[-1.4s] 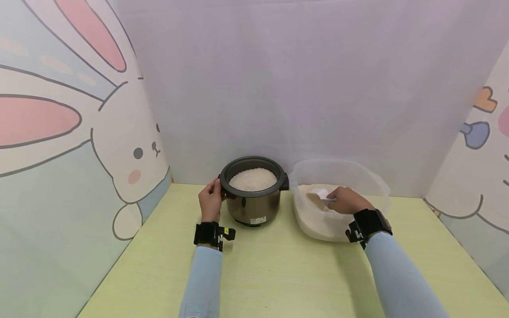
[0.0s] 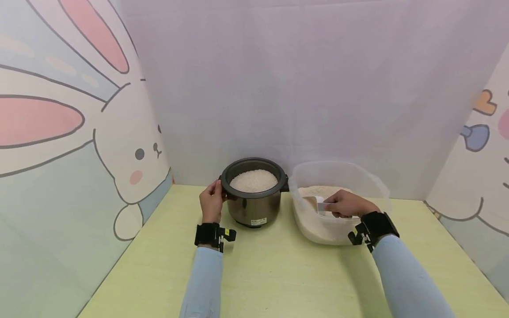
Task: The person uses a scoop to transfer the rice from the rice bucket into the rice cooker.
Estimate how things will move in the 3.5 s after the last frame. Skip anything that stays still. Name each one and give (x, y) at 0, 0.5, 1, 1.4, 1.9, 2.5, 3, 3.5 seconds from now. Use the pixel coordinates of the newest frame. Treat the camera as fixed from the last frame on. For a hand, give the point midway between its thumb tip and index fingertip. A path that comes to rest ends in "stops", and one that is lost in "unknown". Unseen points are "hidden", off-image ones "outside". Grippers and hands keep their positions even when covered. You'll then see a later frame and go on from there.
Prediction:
white plastic rice scoop: (317, 205) (317, 203) (317, 196) (317, 189) (324, 180) (327, 171) (320, 159) (301, 156)
right hand: (325, 207) (325, 203) (328, 198) (331, 193) (337, 184) (341, 178) (330, 163) (309, 162)

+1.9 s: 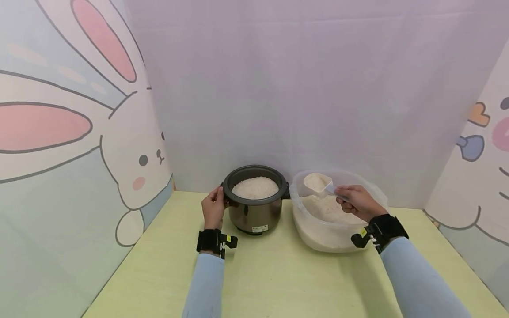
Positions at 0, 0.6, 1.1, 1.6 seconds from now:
white plastic rice scoop: (324, 186) (328, 177) (320, 165) (302, 162)
right hand: (337, 191) (341, 185) (330, 170) (310, 168)

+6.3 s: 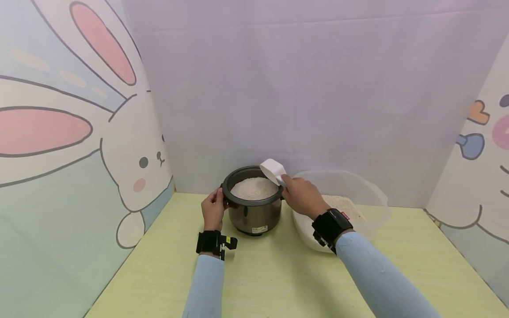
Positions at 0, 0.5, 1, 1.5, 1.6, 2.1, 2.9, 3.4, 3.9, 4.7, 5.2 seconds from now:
white plastic rice scoop: (277, 174) (307, 167) (331, 181) (347, 206) (347, 207) (338, 214) (324, 213) (313, 205) (316, 201) (323, 183) (312, 163)
right hand: (287, 184) (315, 178) (341, 194) (355, 208) (357, 210) (351, 212) (336, 214) (322, 208) (326, 203) (336, 188) (326, 171)

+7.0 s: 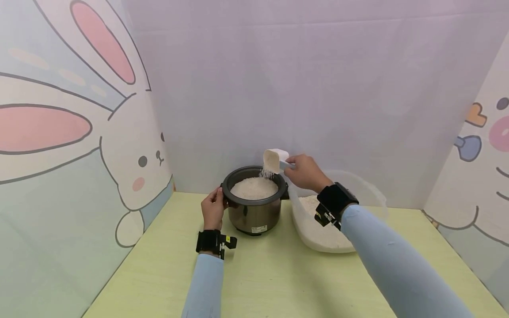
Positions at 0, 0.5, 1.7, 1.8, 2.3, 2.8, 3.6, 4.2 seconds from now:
white plastic rice scoop: (280, 162) (278, 164) (268, 173) (268, 173) (268, 158) (266, 162) (281, 161) (292, 175)
right hand: (288, 169) (287, 172) (280, 185) (280, 184) (279, 174) (279, 174) (286, 175) (294, 184)

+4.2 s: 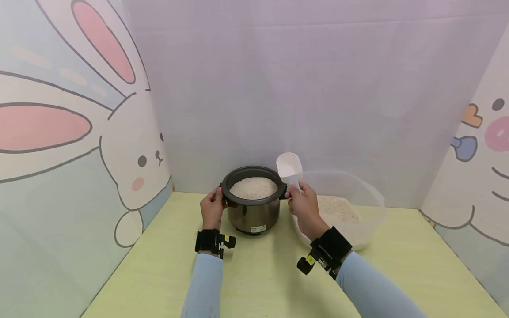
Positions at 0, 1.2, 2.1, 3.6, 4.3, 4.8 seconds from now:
white plastic rice scoop: (292, 175) (287, 218) (286, 236) (283, 240) stops
right hand: (294, 184) (289, 232) (286, 242) (283, 250) (289, 242) (314, 216)

